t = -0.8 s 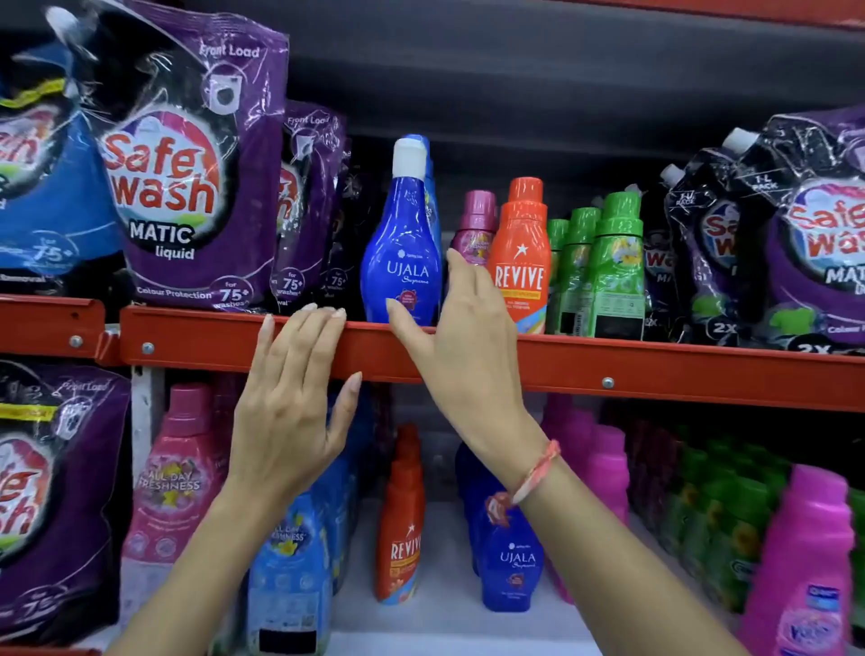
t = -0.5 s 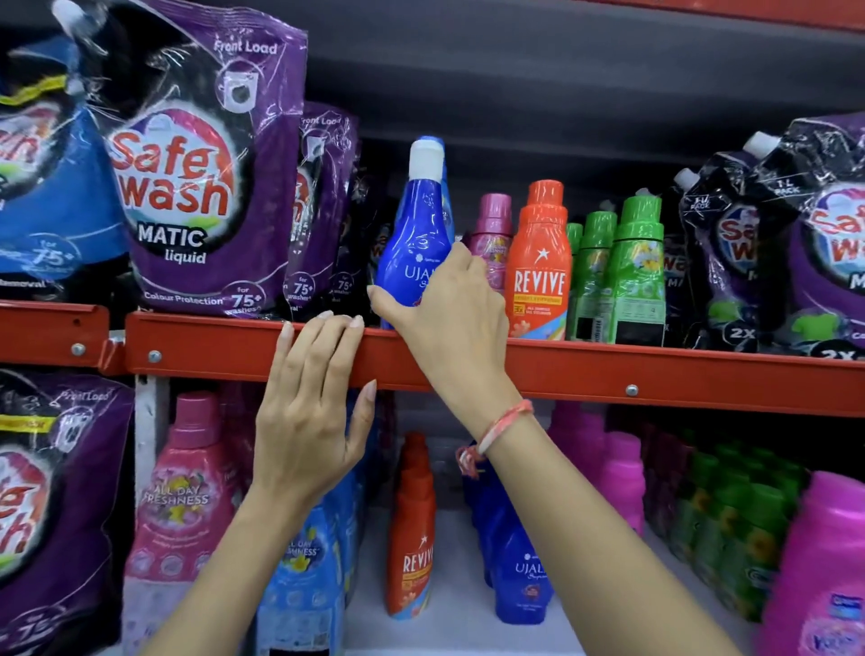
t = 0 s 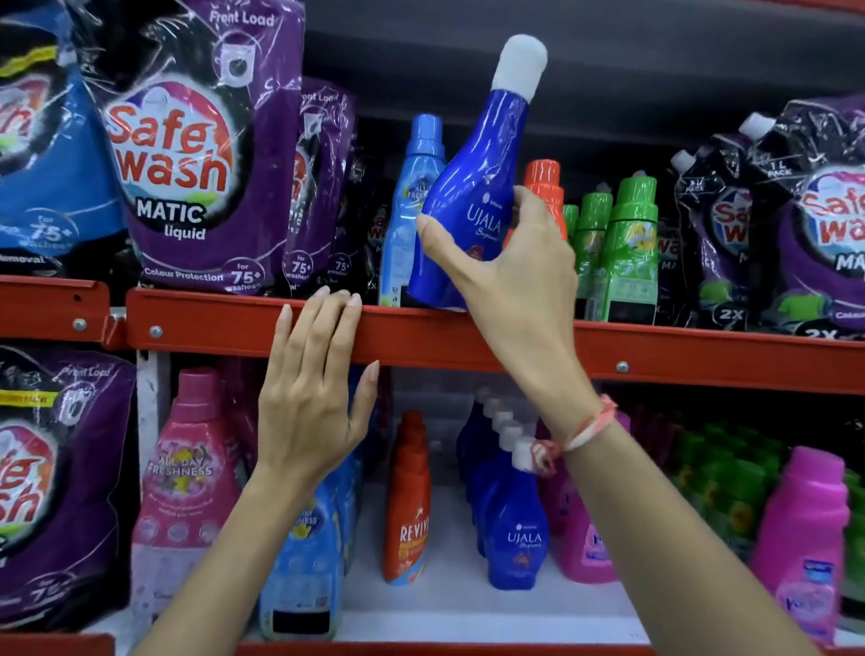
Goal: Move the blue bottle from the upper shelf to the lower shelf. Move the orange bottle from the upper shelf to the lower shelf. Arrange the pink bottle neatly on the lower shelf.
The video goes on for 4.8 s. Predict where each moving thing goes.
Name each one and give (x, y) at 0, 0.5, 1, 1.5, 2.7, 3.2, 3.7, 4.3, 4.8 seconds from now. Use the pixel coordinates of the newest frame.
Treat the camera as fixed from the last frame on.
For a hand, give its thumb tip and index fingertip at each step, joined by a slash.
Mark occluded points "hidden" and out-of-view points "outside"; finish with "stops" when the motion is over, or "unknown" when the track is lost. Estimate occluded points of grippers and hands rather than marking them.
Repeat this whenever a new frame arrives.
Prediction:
dark blue Ujala bottle with white cap: (476, 192) (563, 388) (537, 546) (548, 555) stops
orange Revive bottle: (541, 216) (541, 216) (541, 216) (541, 216) (550, 242) (606, 299) (469, 533) (429, 557) (425, 560)
left hand: (367, 350)/(346, 292) (421, 541)/(399, 475) (408, 622)/(391, 561) (414, 626)/(391, 589) (419, 625)/(378, 603) (417, 632)/(378, 604) (400, 631)/(385, 598) (402, 628)/(384, 594) (404, 630)/(381, 604)
right hand: (422, 211)/(504, 178) (501, 437)/(577, 374) (503, 597)/(551, 525) (522, 615)/(557, 538) (520, 265)/(537, 267) (586, 316)/(576, 314) (448, 566)/(475, 531) (406, 586)/(441, 549) (491, 577)/(495, 573)

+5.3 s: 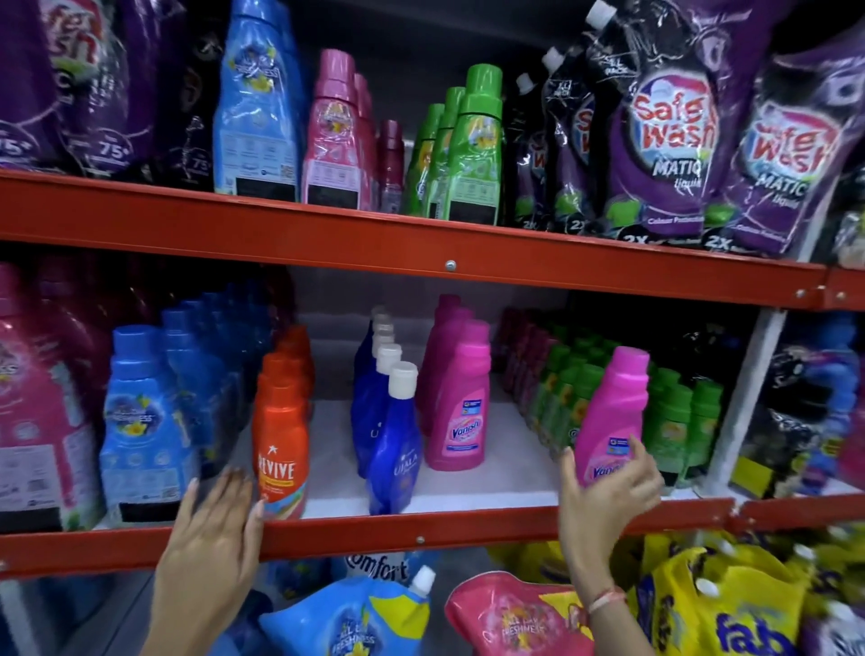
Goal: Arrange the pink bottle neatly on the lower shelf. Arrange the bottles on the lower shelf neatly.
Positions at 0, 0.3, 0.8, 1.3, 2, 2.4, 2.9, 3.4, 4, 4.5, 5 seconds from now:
pink Vanish bottle: (611, 422) (610, 428) (509, 420) (484, 424) stops
left hand: (261, 500)/(239, 491) (260, 498)/(237, 492) (261, 501)/(238, 496) (263, 503)/(245, 496) (217, 439)/(276, 449) (197, 446)/(253, 450) (289, 457)/(319, 434) (348, 444)/(394, 459) (329, 438)/(355, 439) (425, 444)/(446, 463) (445, 433)/(480, 459)
right hand: (567, 456)/(625, 444) (569, 454)/(640, 446) (472, 452)/(513, 418) (452, 465)/(499, 416) (299, 431)/(265, 461) (291, 425)/(263, 449) (432, 417)/(407, 408) (425, 426)/(409, 447) (418, 430)/(401, 456) (548, 416)/(522, 418) (529, 422)/(499, 445)

